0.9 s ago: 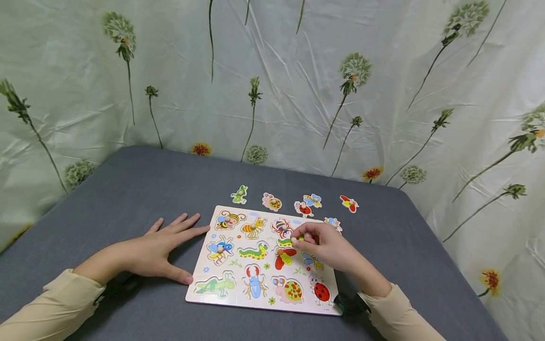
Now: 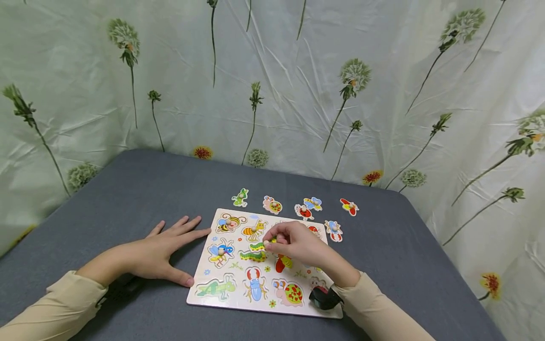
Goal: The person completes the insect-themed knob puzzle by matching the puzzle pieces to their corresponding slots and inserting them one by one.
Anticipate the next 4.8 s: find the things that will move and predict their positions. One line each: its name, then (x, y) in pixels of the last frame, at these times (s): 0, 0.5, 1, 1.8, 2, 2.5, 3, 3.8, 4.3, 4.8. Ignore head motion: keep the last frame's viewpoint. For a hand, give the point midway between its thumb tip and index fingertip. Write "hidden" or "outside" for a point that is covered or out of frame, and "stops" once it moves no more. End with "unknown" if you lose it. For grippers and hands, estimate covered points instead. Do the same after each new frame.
green caterpillar puzzle piece: (261, 245) (253, 251) stops
right hand: (262, 248) (252, 252) (250, 257) (251, 259) (251, 259) (251, 259) (267, 240) (320, 200) (345, 198) (349, 206)

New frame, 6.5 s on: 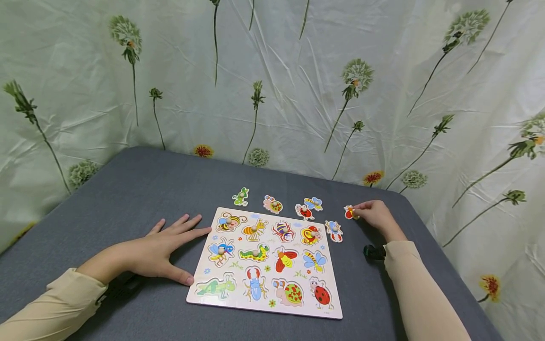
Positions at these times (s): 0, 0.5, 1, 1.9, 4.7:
red-winged yellow firefly puzzle piece: (350, 212) (350, 212) (351, 213) (344, 217) (289, 255)
right hand: (353, 213) (351, 213) (351, 213) (344, 216) (287, 255)

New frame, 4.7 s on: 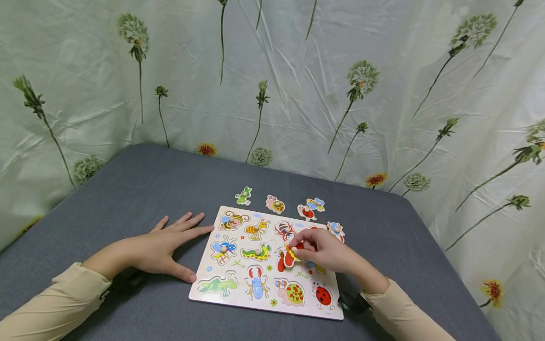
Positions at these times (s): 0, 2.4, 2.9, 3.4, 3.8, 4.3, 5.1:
right hand: (290, 254) (284, 261) (285, 260) (294, 248) (317, 226) (328, 215) (322, 202)

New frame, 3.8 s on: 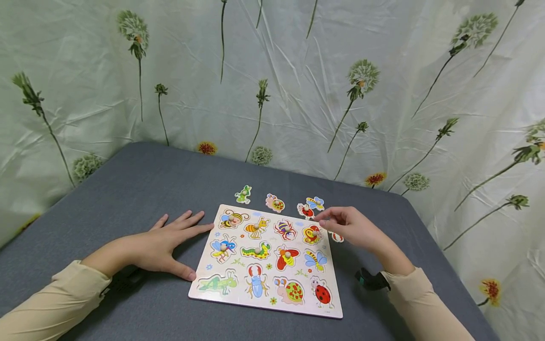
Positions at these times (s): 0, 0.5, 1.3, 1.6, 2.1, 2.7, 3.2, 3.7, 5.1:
blue butterfly puzzle piece: (315, 203) (315, 203) (315, 203) (315, 203) (313, 203) (314, 203) (313, 203) (317, 203) (324, 218)
right hand: (316, 225) (328, 214) (321, 201) (318, 202) (316, 204) (316, 205) (317, 205) (319, 205) (326, 219)

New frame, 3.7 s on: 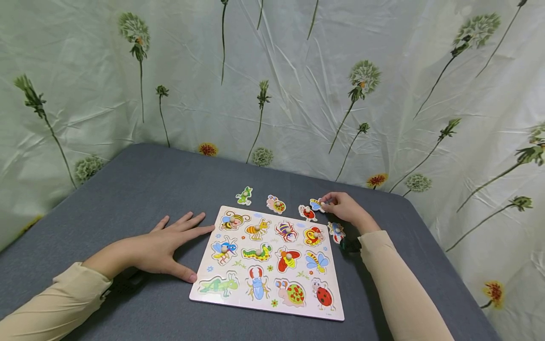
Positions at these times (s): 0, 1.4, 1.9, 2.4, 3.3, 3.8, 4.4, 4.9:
blue butterfly puzzle piece: (318, 205) (325, 219) (324, 227) (322, 238) (318, 255) (318, 260) stops
right hand: (320, 206) (328, 220) (327, 229) (325, 240) (322, 255) (320, 261) stops

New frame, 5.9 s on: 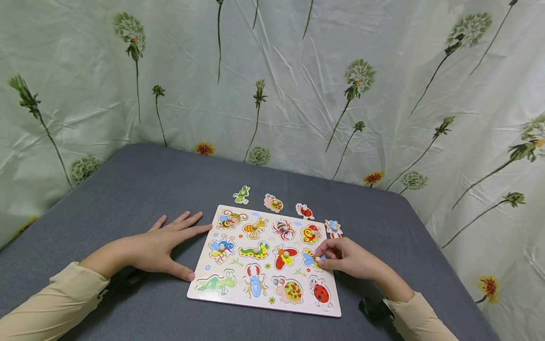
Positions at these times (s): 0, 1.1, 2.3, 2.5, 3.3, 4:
right hand: (316, 264) (302, 228) (255, 188) (250, 188) (240, 196) (240, 198)

